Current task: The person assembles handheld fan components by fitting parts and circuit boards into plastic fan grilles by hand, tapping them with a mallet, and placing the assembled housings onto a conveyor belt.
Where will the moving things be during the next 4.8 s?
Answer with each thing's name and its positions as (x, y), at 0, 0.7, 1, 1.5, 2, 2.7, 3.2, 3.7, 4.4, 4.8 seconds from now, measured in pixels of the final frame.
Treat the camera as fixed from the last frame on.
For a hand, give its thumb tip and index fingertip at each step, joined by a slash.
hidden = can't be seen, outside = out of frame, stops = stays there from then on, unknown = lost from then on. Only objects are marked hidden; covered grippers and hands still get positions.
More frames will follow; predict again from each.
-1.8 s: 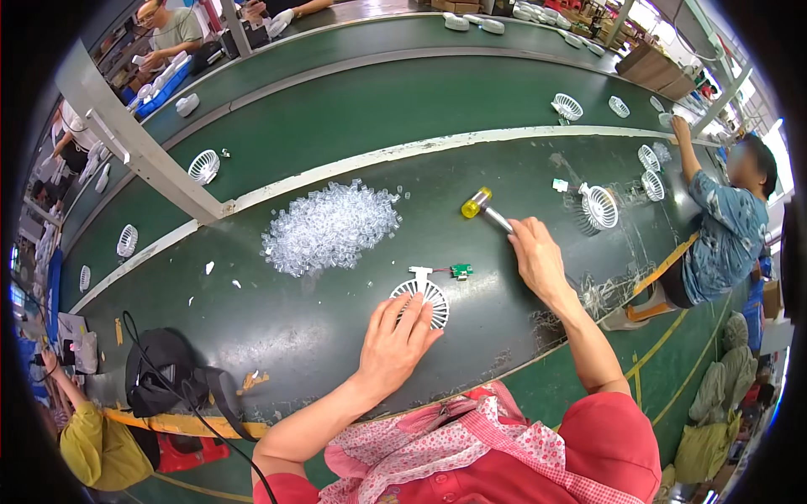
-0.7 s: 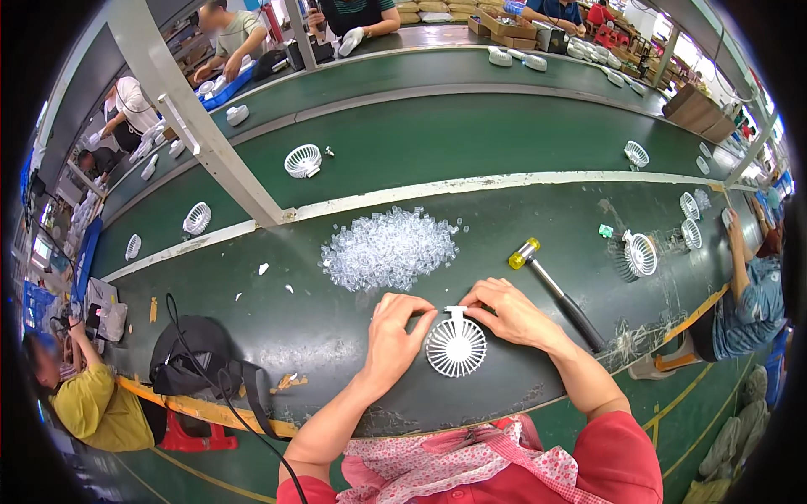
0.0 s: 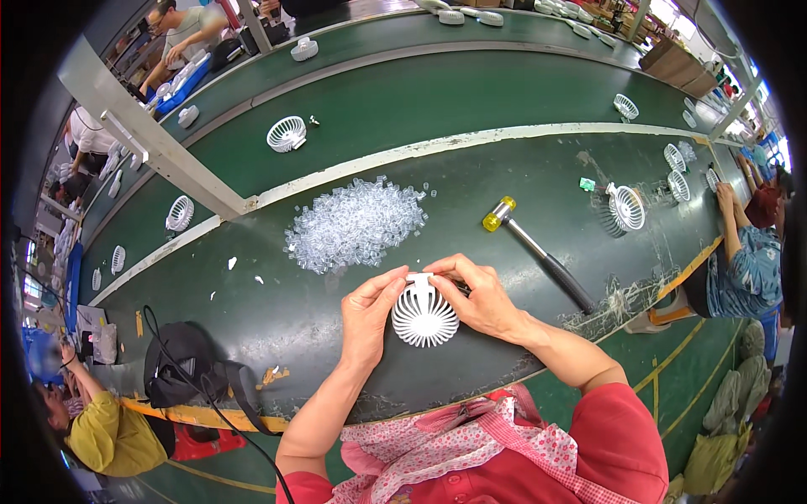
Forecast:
yellow-headed mallet with black grip: (540, 252) (540, 252) (540, 252) (540, 252) (540, 252) (540, 252) (540, 252) (540, 252) (532, 244) (521, 246)
white round fan grille: (425, 316) (460, 209) (601, 102) stops
white round fan grille: (286, 134) (286, 134) (286, 134) (325, 115) (404, 310) (402, 286) (431, 282) (462, 305) (438, 301) (433, 311)
left hand: (400, 284)/(404, 270) (411, 274)/(412, 253) (430, 281)/(431, 264) (431, 284)/(431, 261) (452, 326)/(469, 302) (401, 298)/(404, 288) (406, 298)/(397, 296) (428, 317)/(419, 288) (449, 323)/(439, 297) (431, 305)/(428, 287)
right hand: (433, 282)/(430, 271) (485, 179)/(480, 171) (425, 116)/(423, 95) (366, 137)/(364, 123) (472, 322)/(459, 295) (428, 306)/(428, 300) (423, 291)/(411, 292) (444, 266)/(450, 263) (533, 249)/(526, 231) (517, 255)/(518, 239)

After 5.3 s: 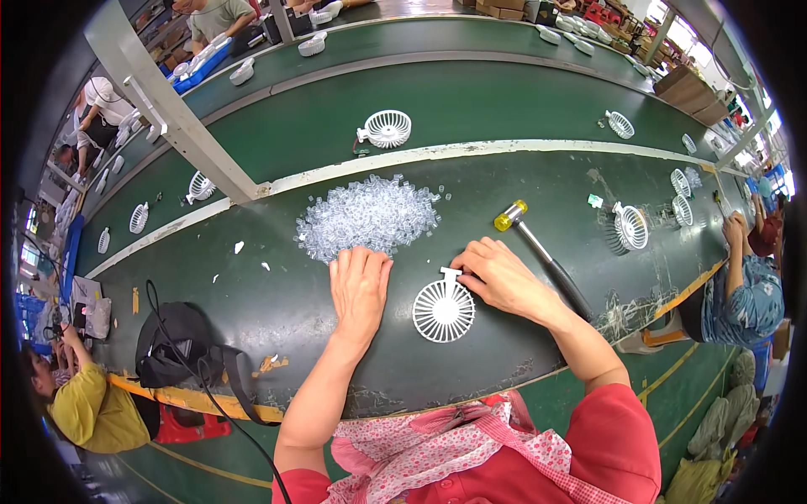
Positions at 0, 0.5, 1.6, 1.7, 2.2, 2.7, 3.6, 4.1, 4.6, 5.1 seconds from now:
white round fan grille: (443, 311) (445, 307) (458, 308) (458, 308) (467, 303) (601, 106) stops
white round fan grille: (202, 185) (202, 185) (202, 185) (202, 185) (202, 185) (202, 185) (395, 345) (426, 306) (379, 274) (384, 264)
left hand: (387, 266)/(384, 260) (403, 275)/(404, 267) (412, 282)/(416, 273) (410, 281)/(415, 272) (414, 276)/(420, 264) (430, 283)/(435, 270) (462, 322)/(472, 305) (449, 335)/(469, 313) (414, 301)/(425, 279) (405, 292)/(415, 274)
right hand: (463, 281)/(459, 270) (442, 287)/(437, 276) (446, 282)/(445, 272) (448, 281)/(449, 276) (444, 277)/(443, 268) (364, 116)/(363, 102) (490, 298)/(474, 294) (477, 294)/(452, 292) (426, 312)/(425, 301) (437, 299)/(433, 291)

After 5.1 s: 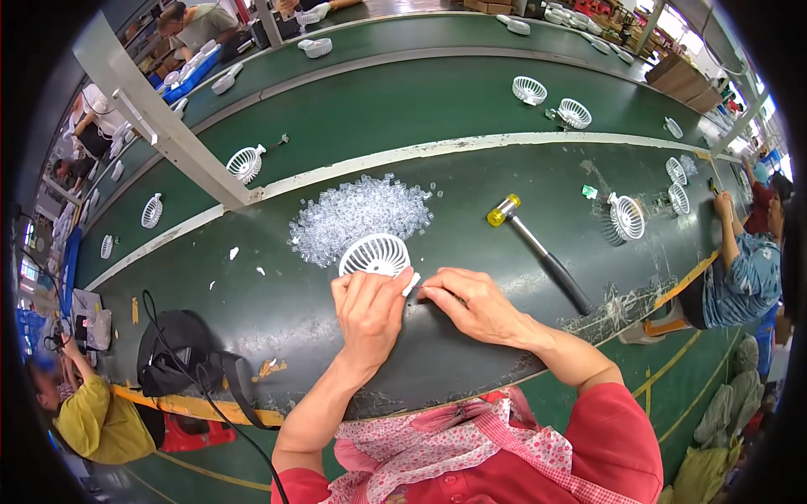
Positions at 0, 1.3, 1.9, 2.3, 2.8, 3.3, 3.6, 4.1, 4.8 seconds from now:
white round fan grille: (375, 263) (444, 296) (446, 294) (446, 299) (443, 308) (428, 309) (427, 309) (439, 315) (531, 107)
left hand: (399, 291)/(408, 272) (449, 326)/(444, 295) (455, 326)/(445, 296) (380, 267)/(375, 259) (375, 266)/(372, 259) (396, 274)/(396, 262) (400, 276)/(405, 262) (410, 289)/(412, 276) (420, 277)/(425, 260)
right hand: (431, 296)/(427, 289) (480, 273)/(473, 256) (524, 268)/(518, 245) (519, 242)/(516, 223) (456, 274)/(454, 267) (436, 277)/(432, 265) (435, 279)/(431, 266) (435, 283)/(432, 275) (505, 113)/(501, 96)

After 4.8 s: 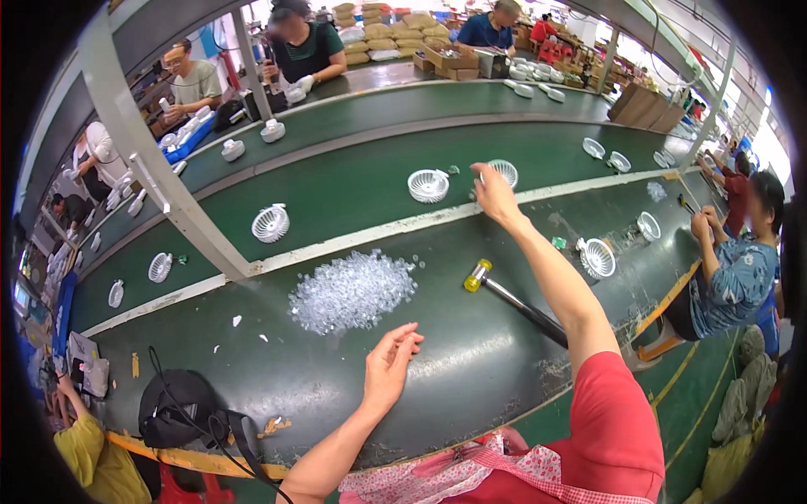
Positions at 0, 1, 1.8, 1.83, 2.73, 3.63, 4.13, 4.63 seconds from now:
yellow-headed mallet with black grip: (516, 301) (516, 301) (516, 301) (516, 301) (516, 301) (491, 337) (520, 303) (520, 303)
white round fan grille: (499, 175) (516, 197) stops
white round fan grille: (427, 185) (389, 364) (325, 373) (323, 371) (439, 345) (425, 356) (413, 365) (415, 337)
left hand: (411, 339)/(414, 325) (443, 374)/(452, 336) (421, 368)/(421, 346) (421, 367)/(420, 345) (426, 362)/(415, 338) (444, 384)/(436, 361) (370, 331)/(367, 323) (390, 337)/(394, 327)
right hand: (478, 182)/(473, 167) (469, 379)/(455, 337) (443, 365)/(442, 361) (441, 364)/(440, 360) (440, 330)/(439, 324) (488, 343)/(485, 327) (454, 338)/(446, 325) (430, 337)/(428, 328)

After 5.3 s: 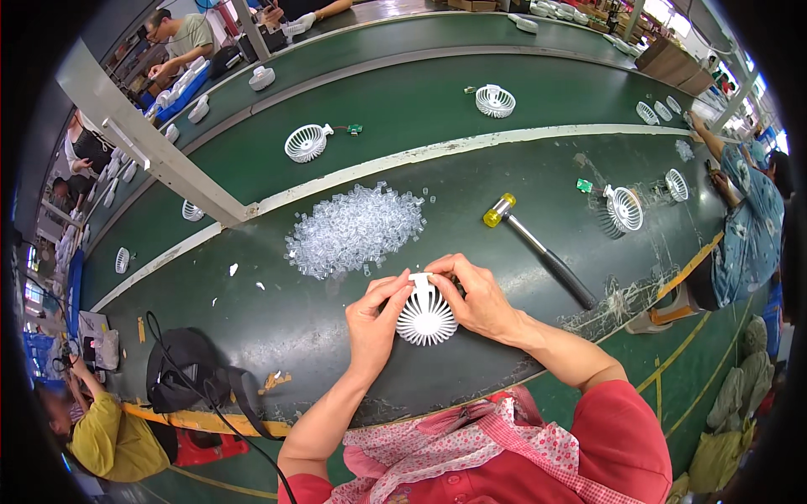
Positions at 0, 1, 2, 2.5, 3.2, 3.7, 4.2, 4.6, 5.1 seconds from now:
white round fan grille: (425, 314) (648, 95) stops
white round fan grille: (305, 142) (358, 125) (423, 300) (393, 298) (425, 313) (437, 306) (441, 303) (441, 304) (441, 311)
left hand: (406, 291)/(407, 274) (434, 279)/(443, 264) (460, 319)/(466, 294) (440, 305)/(440, 287) (451, 310)/(444, 305) (438, 301)/(422, 276) (458, 334)/(447, 304) (456, 333)/(446, 303) (393, 283)/(380, 273)
right hand: (435, 279)/(435, 268) (387, 135)/(376, 122) (482, 311)/(483, 307) (462, 302)/(460, 294) (471, 296)/(467, 286) (455, 270)/(455, 266) (498, 263)/(493, 243) (531, 254)/(525, 232) (505, 245)/(503, 227)

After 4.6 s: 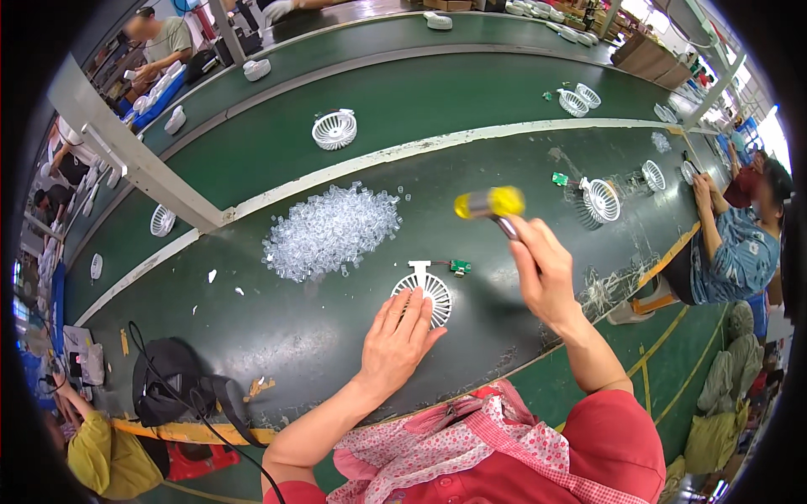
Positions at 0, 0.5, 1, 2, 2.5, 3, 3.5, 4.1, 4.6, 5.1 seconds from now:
white round fan grille: (421, 301) (421, 308) (415, 321) (398, 315) (405, 319) (318, 101) (274, 226) stops
white round fan grille: (163, 219) (163, 219) (163, 219) (163, 219) (163, 219) (163, 219) (301, 141) (420, 212) (417, 276) (391, 255)
left hand: (438, 330)/(427, 300) (372, 282)/(359, 273) (350, 276)/(343, 274) (371, 279)/(375, 263) (385, 288)/(386, 276) (404, 274)/(406, 257) (422, 274)/(424, 260) (428, 307)/(437, 281) (434, 314)/(438, 301) (411, 287)/(403, 288)
right hand: (510, 247)/(503, 226) (484, 240)/(481, 223) (424, 283)/(424, 277) (410, 280)/(408, 267) (412, 281)/(410, 270) (426, 105)/(427, 96) (304, 159)/(296, 144) (442, 246)/(435, 233) (459, 296)/(453, 280) (430, 277)/(425, 266)

